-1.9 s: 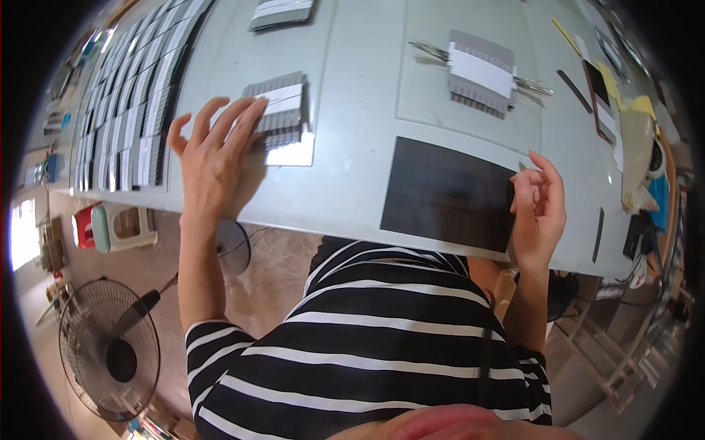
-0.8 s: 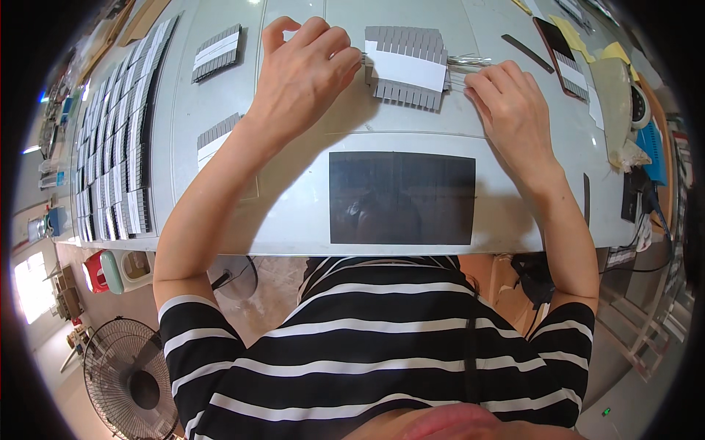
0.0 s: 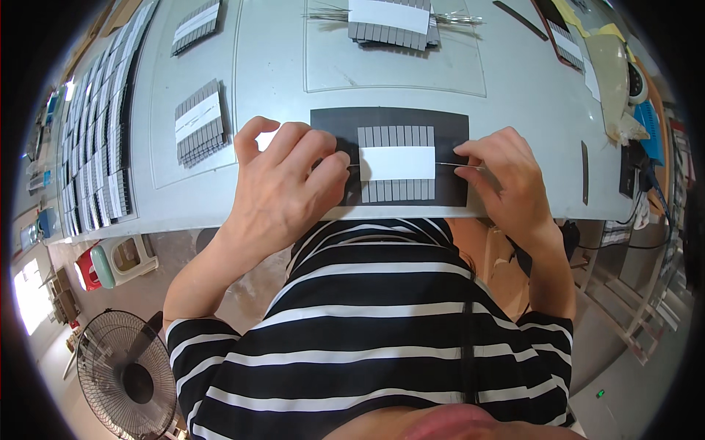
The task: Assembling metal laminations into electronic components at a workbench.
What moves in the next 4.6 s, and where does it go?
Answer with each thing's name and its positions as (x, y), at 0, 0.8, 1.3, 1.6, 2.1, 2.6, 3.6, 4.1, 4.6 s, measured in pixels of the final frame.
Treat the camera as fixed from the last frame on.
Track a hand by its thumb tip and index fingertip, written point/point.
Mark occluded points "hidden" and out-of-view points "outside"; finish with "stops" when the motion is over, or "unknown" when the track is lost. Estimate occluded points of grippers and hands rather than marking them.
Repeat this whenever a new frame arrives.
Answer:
left hand: (330, 177)/(340, 165) (380, 236)/(389, 180) (380, 238)/(388, 181) (361, 227)/(346, 181) (380, 214)/(366, 167) (366, 196)/(352, 160) (387, 199)/(391, 168) (380, 205)/(376, 159) (364, 195)/(366, 157)
right hand: (464, 167)/(465, 156) (418, 201)/(436, 148) (394, 233)/(404, 173) (394, 232)/(405, 173) (392, 229)/(405, 174) (392, 231)/(399, 175) (389, 236)/(404, 179) (454, 192)/(469, 152) (636, 121)/(637, 119)

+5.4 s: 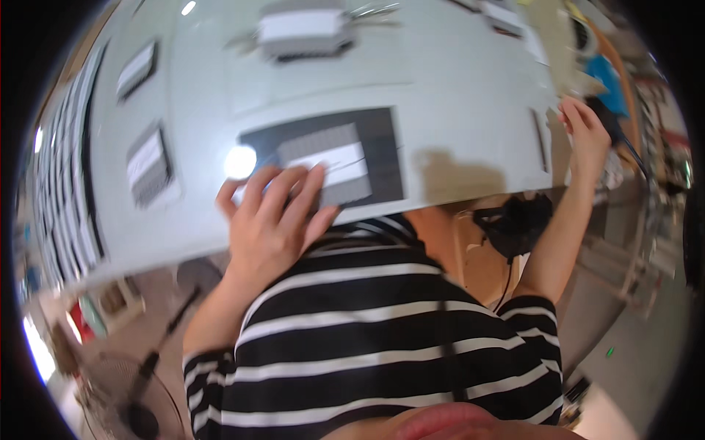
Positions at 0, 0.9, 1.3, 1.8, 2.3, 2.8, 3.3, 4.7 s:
left hand: (329, 207)/(318, 170) (347, 208)/(334, 167) stops
right hand: (564, 99)/(561, 97) (364, 171)/(366, 163) (373, 163)/(374, 146) (369, 165)/(380, 121) (370, 164)/(385, 126) (363, 173)/(361, 164) (364, 170)/(362, 141) (363, 172)/(361, 153)

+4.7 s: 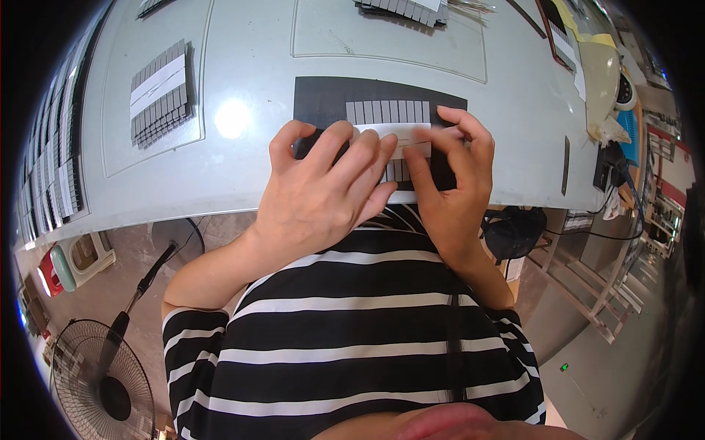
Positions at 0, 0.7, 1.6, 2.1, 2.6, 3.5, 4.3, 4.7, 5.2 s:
gray slatted lamination sheet with white band and wire leads: (391, 140) (386, 152) (166, 81) (160, 87) stops
gray slatted lamination sheet with white band and wire leads: (399, 4) (399, 4) (399, 4) (399, 4) (407, 4) (383, 142) stops
left hand: (379, 184)/(387, 140) (377, 207)/(379, 152) (180, 132)/(163, 87) outside outside (351, 210)/(354, 147) (352, 209)/(358, 149) (355, 210)/(358, 150) (338, 197)/(328, 149)
right hand: (410, 151)/(416, 133) (439, 97)/(463, 75) (466, 103)/(467, 89) (460, 22)/(462, 19) (475, 38)/(471, 32) (451, 143)/(449, 129) (405, 197)/(425, 148) (369, 212)/(385, 152) (372, 204)/(389, 151)

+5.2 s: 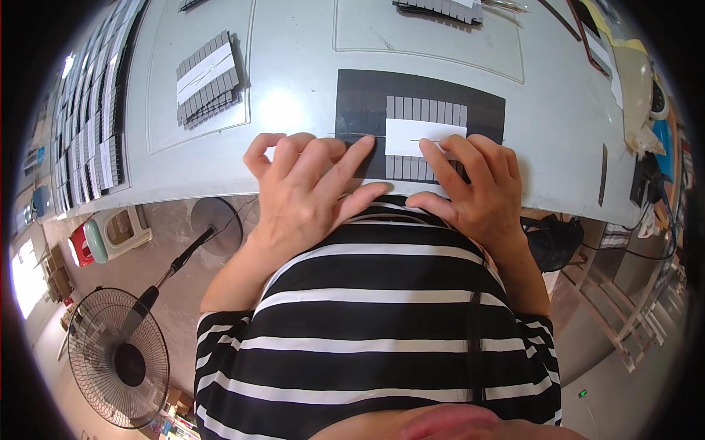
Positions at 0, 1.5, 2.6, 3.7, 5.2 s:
gray slatted lamination sheet with white band and wire leads: (426, 137) (417, 137) (398, 131) (430, 134) (224, 64)
left hand: (376, 189)/(368, 142) (402, 183)/(399, 139) (372, 168)/(382, 132) (418, 177)/(420, 132) (203, 103)/(207, 64)
right hand: (410, 200)/(428, 147) (417, 208)/(438, 157) (648, 143)/(644, 147) (449, 147)/(451, 138) (493, 109)/(510, 84)

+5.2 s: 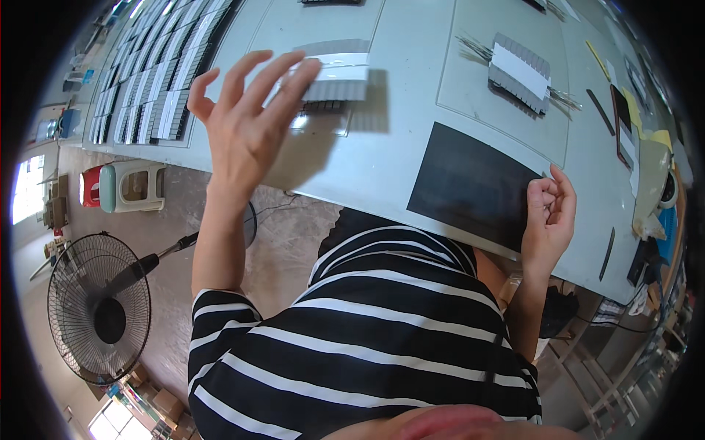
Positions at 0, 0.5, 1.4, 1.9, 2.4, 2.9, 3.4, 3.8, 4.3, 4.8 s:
gray slatted lamination sheet with white band and wire leads: (332, 69) (309, 72) (314, 71) stops
gray slatted lamination sheet with white band and wire leads: (519, 71) (519, 71) (516, 85) (503, 155) (489, 171) (490, 174) (493, 177) (491, 175) (500, 182) (518, 218)
gray slatted lamination sheet with white band and wire leads: hidden hidden (512, 57) (489, 127) (479, 140) (476, 144) (475, 145) (476, 145) (480, 148) (481, 155)
left hand: (295, 96)/(319, 62) (298, 113)/(297, 71) (463, 51)/(469, 49) (430, 119)/(444, 118) (415, 143)/(432, 143) (413, 147)/(428, 143) (408, 146)/(426, 144) (413, 141)/(429, 139) (427, 149)/(437, 147) (449, 204)/(460, 201)
right hand: (533, 183)/(551, 165) (553, 169)/(556, 159) (555, 125)/(558, 123) (542, 189)/(546, 186) (532, 202)/(534, 199) (534, 201)/(535, 198) (537, 204)/(538, 204) (533, 202)/(535, 203) (535, 207)/(539, 206) (551, 237)/(553, 236)

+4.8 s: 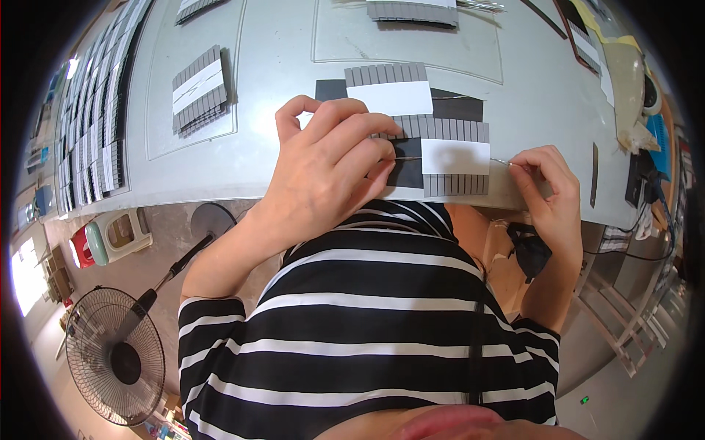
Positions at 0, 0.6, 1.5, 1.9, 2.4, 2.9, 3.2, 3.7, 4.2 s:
gray slatted lamination sheet with white band and wire leads: (455, 157) (522, 144) stops
gray slatted lamination sheet with white band and wire leads: (390, 99) (382, 103) (381, 127) stops
left hand: (377, 163)/(383, 156) (382, 186)/(371, 129) (391, 213)/(398, 152) (393, 214)/(398, 156) (392, 216)/(399, 156) (396, 216)/(401, 157) (394, 215)/(399, 157) (339, 191)/(332, 147) (354, 170)/(351, 129)
right hand: (517, 169)/(519, 167) (578, 153)/(584, 146) (419, 138)/(405, 104) (449, 160)/(476, 108) (416, 178)/(435, 138) (402, 187)/(428, 140) (380, 191)/(405, 141) (376, 198)/(392, 140) (377, 199)/(386, 140)

